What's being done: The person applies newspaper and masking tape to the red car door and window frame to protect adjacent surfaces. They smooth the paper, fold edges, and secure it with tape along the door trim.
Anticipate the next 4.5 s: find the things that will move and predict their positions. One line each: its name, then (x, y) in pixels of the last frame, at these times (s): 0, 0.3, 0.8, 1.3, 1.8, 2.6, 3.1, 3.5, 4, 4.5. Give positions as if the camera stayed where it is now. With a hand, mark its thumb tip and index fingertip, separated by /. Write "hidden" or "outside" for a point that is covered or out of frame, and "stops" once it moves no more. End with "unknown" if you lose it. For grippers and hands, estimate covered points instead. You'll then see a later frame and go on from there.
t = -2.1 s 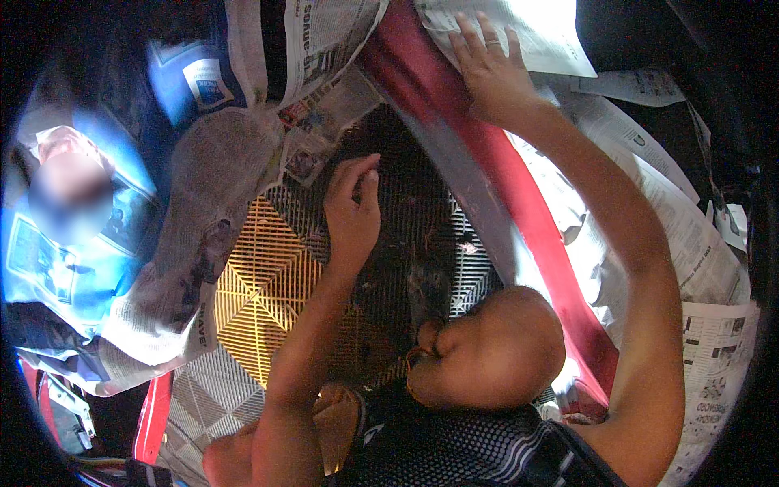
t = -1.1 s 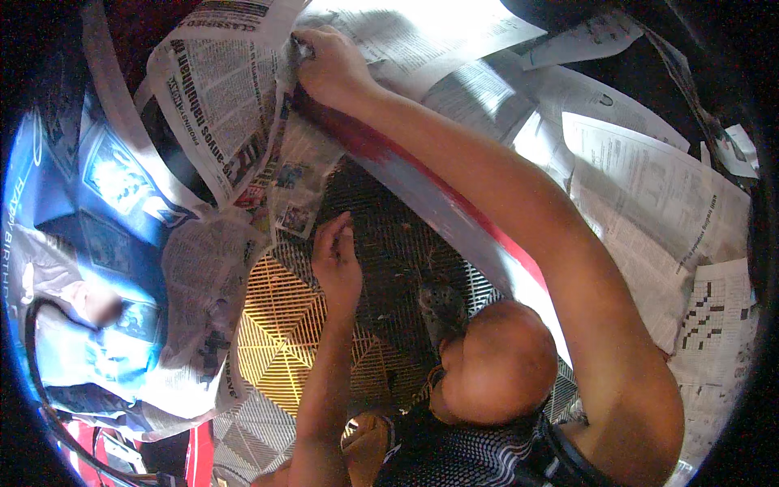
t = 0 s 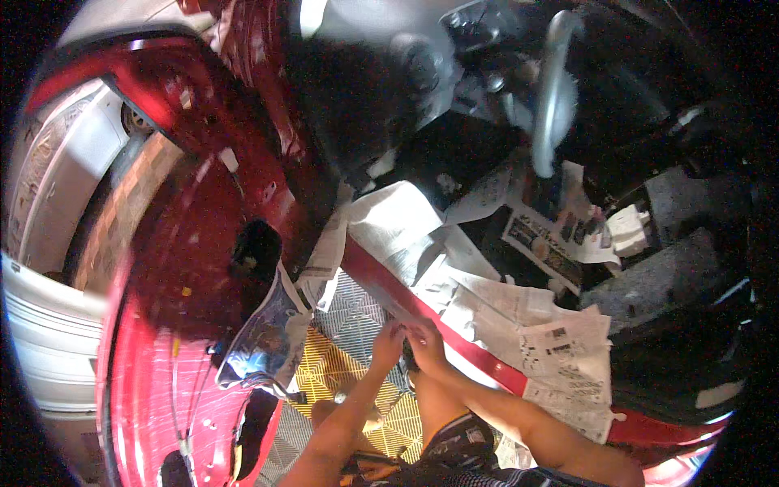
masking tape roll: hidden hidden hidden hidden hidden outside (366, 390) (374, 384) stops
left hand: (401, 330)/(398, 324) (439, 377)/(437, 367) unknown
right hand: (407, 332)/(405, 323) (493, 397)/(492, 388) (548, 446)/(551, 437) unknown

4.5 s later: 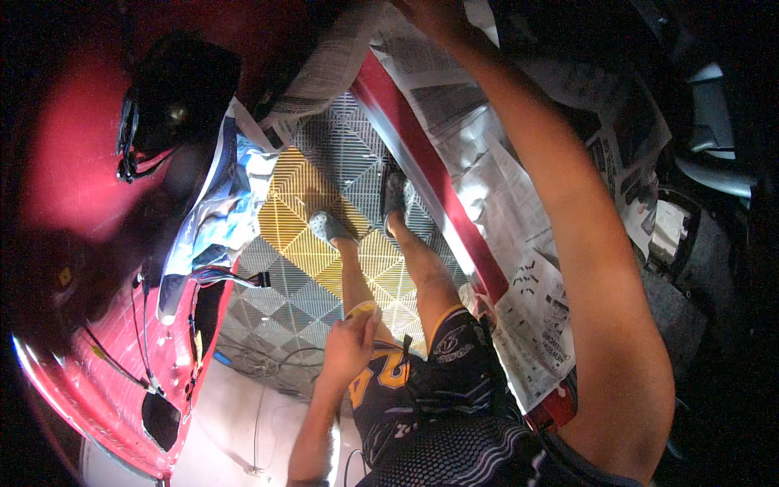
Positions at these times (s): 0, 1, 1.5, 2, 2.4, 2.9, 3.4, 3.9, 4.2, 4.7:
masking tape roll: (363, 312) hidden hidden hidden hidden hidden (396, 411) hidden hidden hidden
white newspaper sheet: (432, 55) (447, 63) stops
left hand: (374, 320)/(371, 313) (256, 368)/(250, 346) (258, 377)/(258, 370) (301, 390)/(298, 384) (305, 393)/(303, 386) (303, 371)/(301, 363) (392, 344)/(389, 343) (420, 382)/(419, 377) (422, 395)/(421, 386) (405, 378)/(406, 371)
right hand: (397, 3)/outside (390, 377)/(391, 375) (388, 402)/(389, 395) (358, 423)/(359, 424) (360, 421)/(359, 418) (384, 420)/(386, 419) (365, 422)/(358, 419) (403, 427)/(398, 425) (411, 435)/(409, 431) (389, 432)/(387, 431)

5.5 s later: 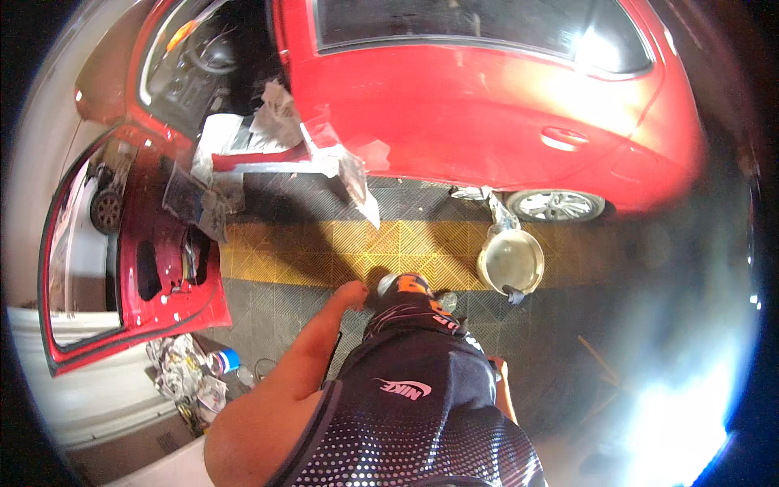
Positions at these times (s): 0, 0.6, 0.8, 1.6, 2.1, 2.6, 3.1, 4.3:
left hand: (365, 297)/(367, 296) (303, 330)/(305, 326) (289, 357)/(291, 356) (270, 335)/(273, 333) (317, 304)/(315, 302) (406, 297)/(406, 296) (393, 283)/(392, 281) (428, 247)/(425, 246)
right hand: (483, 360)/(485, 358) (350, 410)/(338, 404) (226, 431)/(225, 423) (350, 316)/(361, 310) (452, 408)/(449, 412) (488, 394)/(485, 393) (504, 376)/(499, 378) (506, 396)/(504, 398)

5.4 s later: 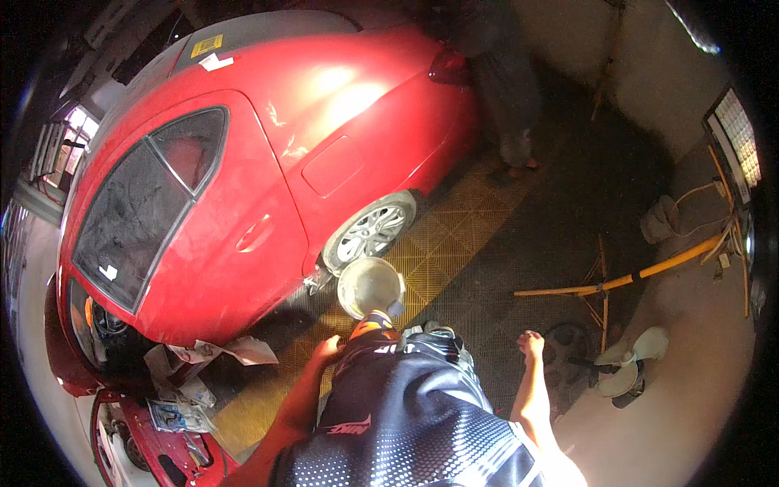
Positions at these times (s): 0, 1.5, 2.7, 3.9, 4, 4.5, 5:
left hand: (345, 346)/(338, 336) outside (312, 482)/(314, 481) (251, 481)/(234, 465) (256, 481)/(242, 462) (248, 471)/(230, 453) (253, 468)/(239, 449)
right hand: (527, 331)/(524, 331) (378, 385)/(381, 387) (319, 380)/(323, 372) (248, 476)/(248, 473) (252, 476)/(253, 472) (244, 464)/(244, 460) (248, 461)/(249, 458)

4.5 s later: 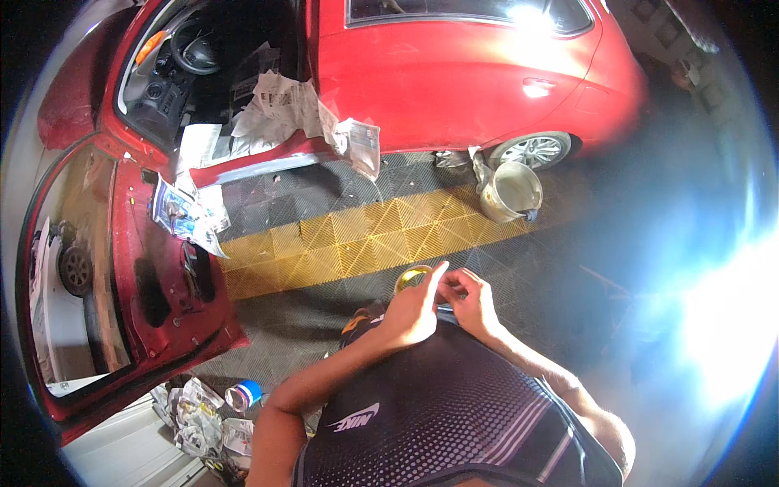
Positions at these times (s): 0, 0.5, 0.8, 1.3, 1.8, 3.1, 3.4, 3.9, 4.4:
masking tape roll: (415, 281) (422, 280) (432, 278) (436, 283) (431, 282) (253, 266) (259, 230) (228, 173) (227, 180)
white newspaper sheet: (201, 144) (201, 144) (201, 144) (201, 144) (201, 144) (201, 144) (201, 144) (201, 144) (218, 150)
strip of masking tape: hidden hidden hidden hidden hidden (369, 223) (263, 201) (224, 160) (222, 171)
left hand: (434, 302)/(440, 259) (442, 298)/(446, 258) (453, 299)/(458, 257) (463, 303)/(465, 266) (461, 301)/(457, 266) (270, 257)/(263, 242) (251, 211)/(246, 205) (220, 164)/(223, 168) (219, 172)/(223, 175)
right hand: (440, 286)/(442, 280) (446, 283)/(449, 278) (459, 281)/(460, 277) (467, 283)/(469, 281) (463, 292)/(464, 284) (373, 212)/(379, 207) (263, 191)/(265, 188) (225, 155)/(226, 154) (229, 156)/(230, 158)

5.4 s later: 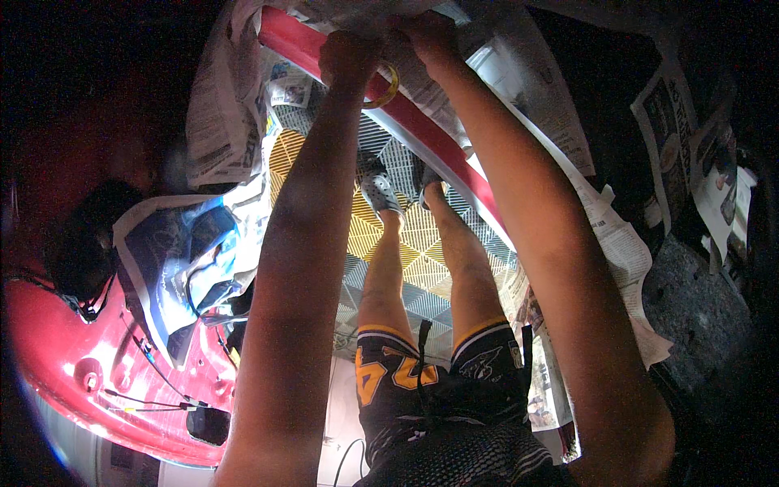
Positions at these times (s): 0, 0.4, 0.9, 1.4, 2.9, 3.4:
masking tape roll: (377, 85) (375, 86) (380, 97) (368, 93) (323, 311) hidden
white newspaper sheet: (365, 17) (369, 15) (366, 16) (364, 20) outside outside
left hand: (387, 45)/(355, 45) (379, 45)/(350, 43) (370, 54)/(363, 63) (364, 52)/(349, 59) (329, 316)/(319, 301) (328, 359)/(326, 349)
right hand: (389, 22)/(394, 24) (385, 28)/(390, 28) (380, 31)/(386, 30) (383, 30)/(387, 29) (492, 330)/(492, 323) (478, 365)/(477, 359)

